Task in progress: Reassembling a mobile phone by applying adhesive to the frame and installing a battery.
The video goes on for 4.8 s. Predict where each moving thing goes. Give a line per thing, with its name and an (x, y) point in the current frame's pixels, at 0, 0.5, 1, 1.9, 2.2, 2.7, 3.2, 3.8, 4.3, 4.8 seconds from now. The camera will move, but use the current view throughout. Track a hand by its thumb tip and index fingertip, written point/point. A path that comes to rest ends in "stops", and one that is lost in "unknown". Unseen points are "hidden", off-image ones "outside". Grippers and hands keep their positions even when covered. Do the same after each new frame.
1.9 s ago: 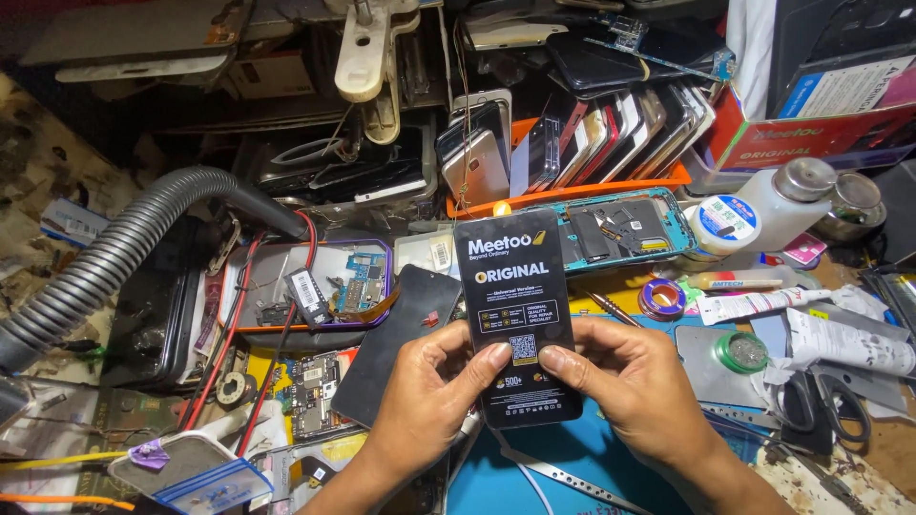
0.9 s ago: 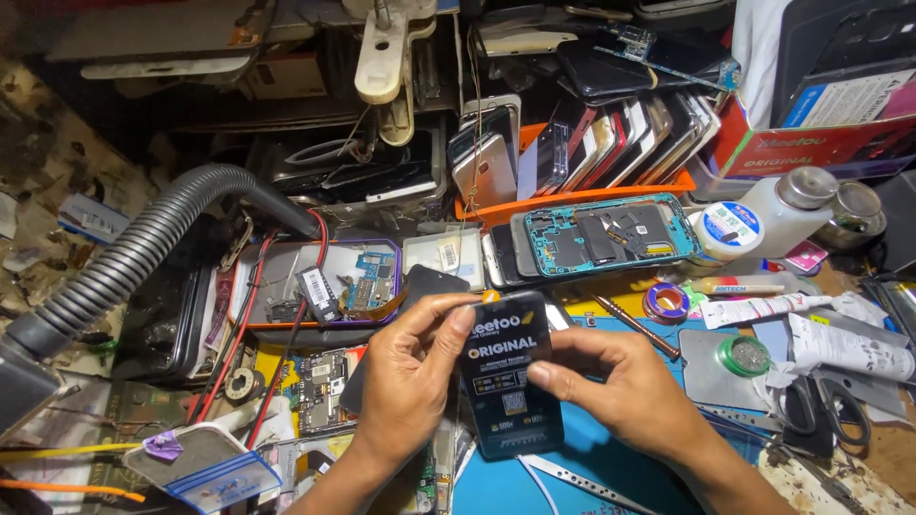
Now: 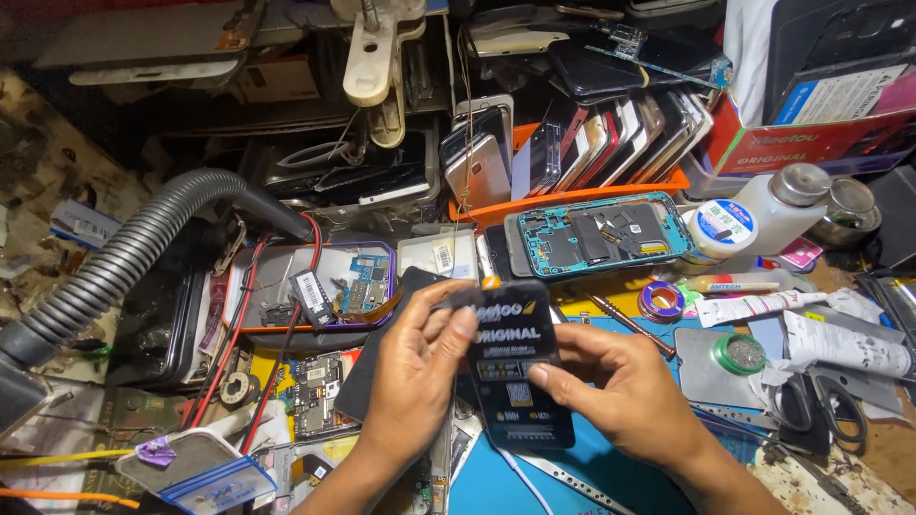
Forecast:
phone screen with black Meetoo film: (514, 368) (485, 362) (459, 349) (516, 400) (516, 401) (519, 407) (518, 403) (511, 419) (539, 448) (546, 467)
left hand: (474, 322)/(476, 292) (522, 372)/(472, 278) (478, 334)/(446, 273) (473, 332)/(502, 335) (483, 340)/(499, 340) (490, 354)/(506, 348) (509, 359)/(517, 325) (516, 362)/(525, 328) (540, 395)/(548, 383) (557, 432)/(556, 422)
right hand: (534, 377)/(517, 335) (508, 418)/(507, 343) (547, 354)/(535, 305) (562, 353)/(555, 333) (568, 346)/(561, 331) (563, 348)/(563, 350) (580, 334)/(561, 340) (544, 373)/(538, 355) (566, 376)/(552, 339) (541, 385)/(558, 403)

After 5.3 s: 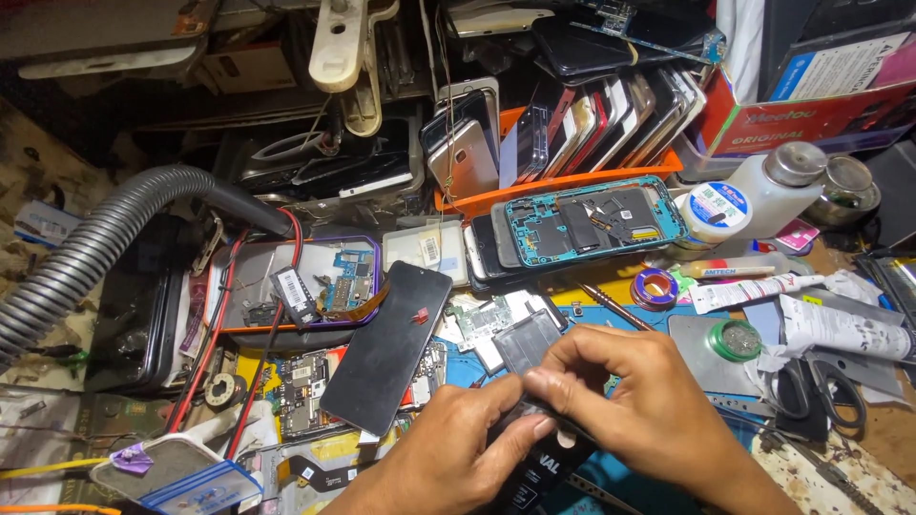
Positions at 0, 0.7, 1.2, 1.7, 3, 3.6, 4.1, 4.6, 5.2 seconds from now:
phone screen with black Meetoo film: (537, 465) (506, 432) (507, 431) (500, 426) (488, 422) (492, 413) (506, 421) (516, 424) (495, 374)
left hand: (544, 423)/(545, 411) (509, 374)/(510, 384) (509, 379)/(514, 377) (497, 364)/(507, 369) (486, 351)/(498, 359) (483, 344)/(489, 354) (481, 360)/(504, 354) (479, 345)/(455, 398) (415, 301)/(459, 324)
right hand: (531, 378)/(551, 393) (566, 376)/(533, 368) (551, 367)/(563, 385) (578, 348)/(550, 339) (562, 349)/(555, 354) (558, 343)/(567, 333) (563, 340)/(553, 324) (565, 336)/(555, 330) (539, 365)/(535, 371)

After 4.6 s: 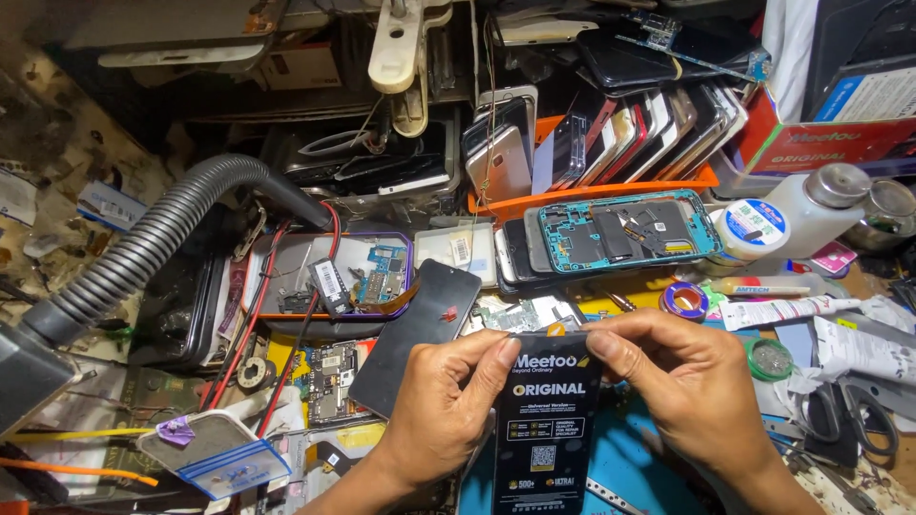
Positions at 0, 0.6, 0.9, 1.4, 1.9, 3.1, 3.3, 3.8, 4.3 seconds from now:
phone screen with black Meetoo film: (545, 425) (526, 374) (556, 329) (549, 323) (533, 367) (472, 340) (471, 335) (485, 351) (502, 380)
left hand: (514, 344)/(488, 394) (455, 297)/(494, 323) (514, 336)/(512, 380) (518, 345)/(523, 358) (530, 380)/(551, 355) (435, 276)/(438, 263) (425, 270)/(427, 259) (438, 280)/(444, 267) (459, 298)/(473, 289)
right hand: (597, 342)/(586, 336) (569, 370)/(563, 375) (600, 336)/(593, 333) (596, 337)/(582, 315) (580, 366)/(595, 308) (554, 367)/(549, 342) (555, 362)/(554, 337) (563, 360)/(544, 344) (547, 381)/(565, 400)

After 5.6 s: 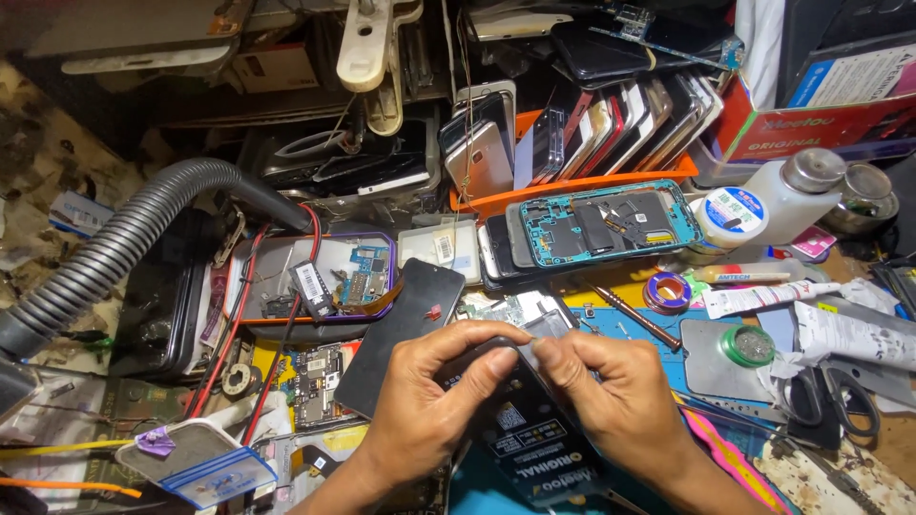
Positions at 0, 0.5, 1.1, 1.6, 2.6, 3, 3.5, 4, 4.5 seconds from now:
phone screen with black Meetoo film: (527, 422) (518, 406) (519, 409) (518, 413) (459, 320) (459, 322) (463, 325) (458, 334) (457, 346)
left hand: (509, 355)/(525, 343) (491, 351)/(511, 331) (506, 367)/(520, 336) (511, 372)/(524, 334) (384, 278)/(386, 250) (386, 278)/(388, 250) (388, 278)/(391, 249) (402, 282)/(418, 260) (423, 289)/(441, 273)
right hand: (539, 351)/(571, 387) (534, 367)/(530, 323) (531, 374)/(522, 347) (533, 376)/(524, 340) (564, 330)/(565, 313) (559, 337)/(560, 337) (538, 368)/(539, 369) (527, 389)/(538, 383) (530, 413)/(536, 405)

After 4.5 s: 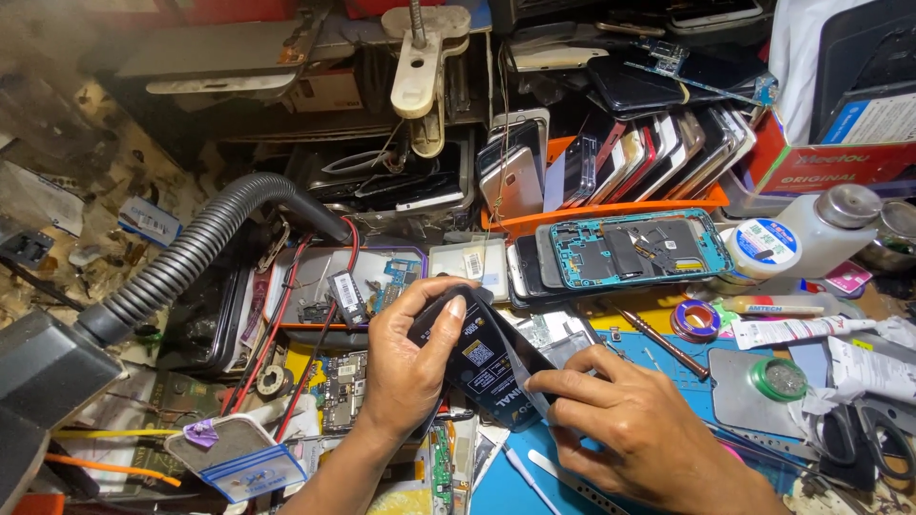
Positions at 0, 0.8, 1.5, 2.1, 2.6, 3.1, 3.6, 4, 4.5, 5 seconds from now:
phone screen with black Meetoo film: (487, 360) (505, 372) (499, 374) (503, 375) (504, 376) (514, 381) (516, 381) (516, 385) (519, 385) (514, 379)
left hand: (458, 303)/(475, 289) (482, 323)/(486, 312) (483, 326)/(489, 312) (485, 329)/(489, 312) (487, 333)/(490, 319) (489, 340)/(492, 316) (496, 347)/(496, 328) (497, 349)/(498, 328) (495, 345)/(496, 324) (494, 341)/(494, 319)
right hand: (555, 432)/(562, 425) (562, 361)/(554, 349) (550, 368)/(535, 356) (524, 346)/(542, 357) (534, 354)/(548, 360) (512, 331)/(542, 355) (505, 266)/(506, 277) (492, 321)/(505, 325) (503, 327)/(511, 328) (518, 310)/(505, 300)

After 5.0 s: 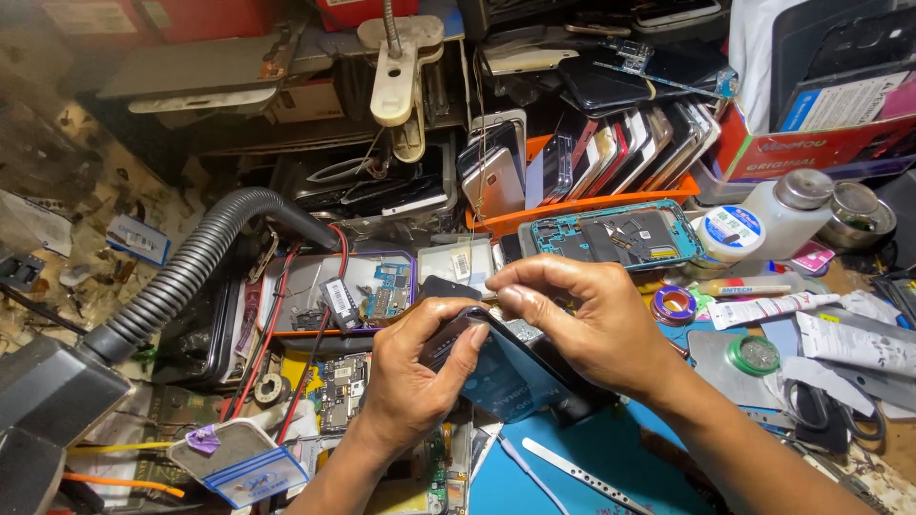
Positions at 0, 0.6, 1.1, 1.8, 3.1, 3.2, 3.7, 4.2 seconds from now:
right hand: (503, 302)/(491, 293) (473, 312)/(475, 284) (498, 285)/(486, 279) (514, 294)/(529, 317) (543, 359)/(540, 355) (553, 370)/(545, 360) (533, 393)/(533, 385) (521, 354)/(523, 351)

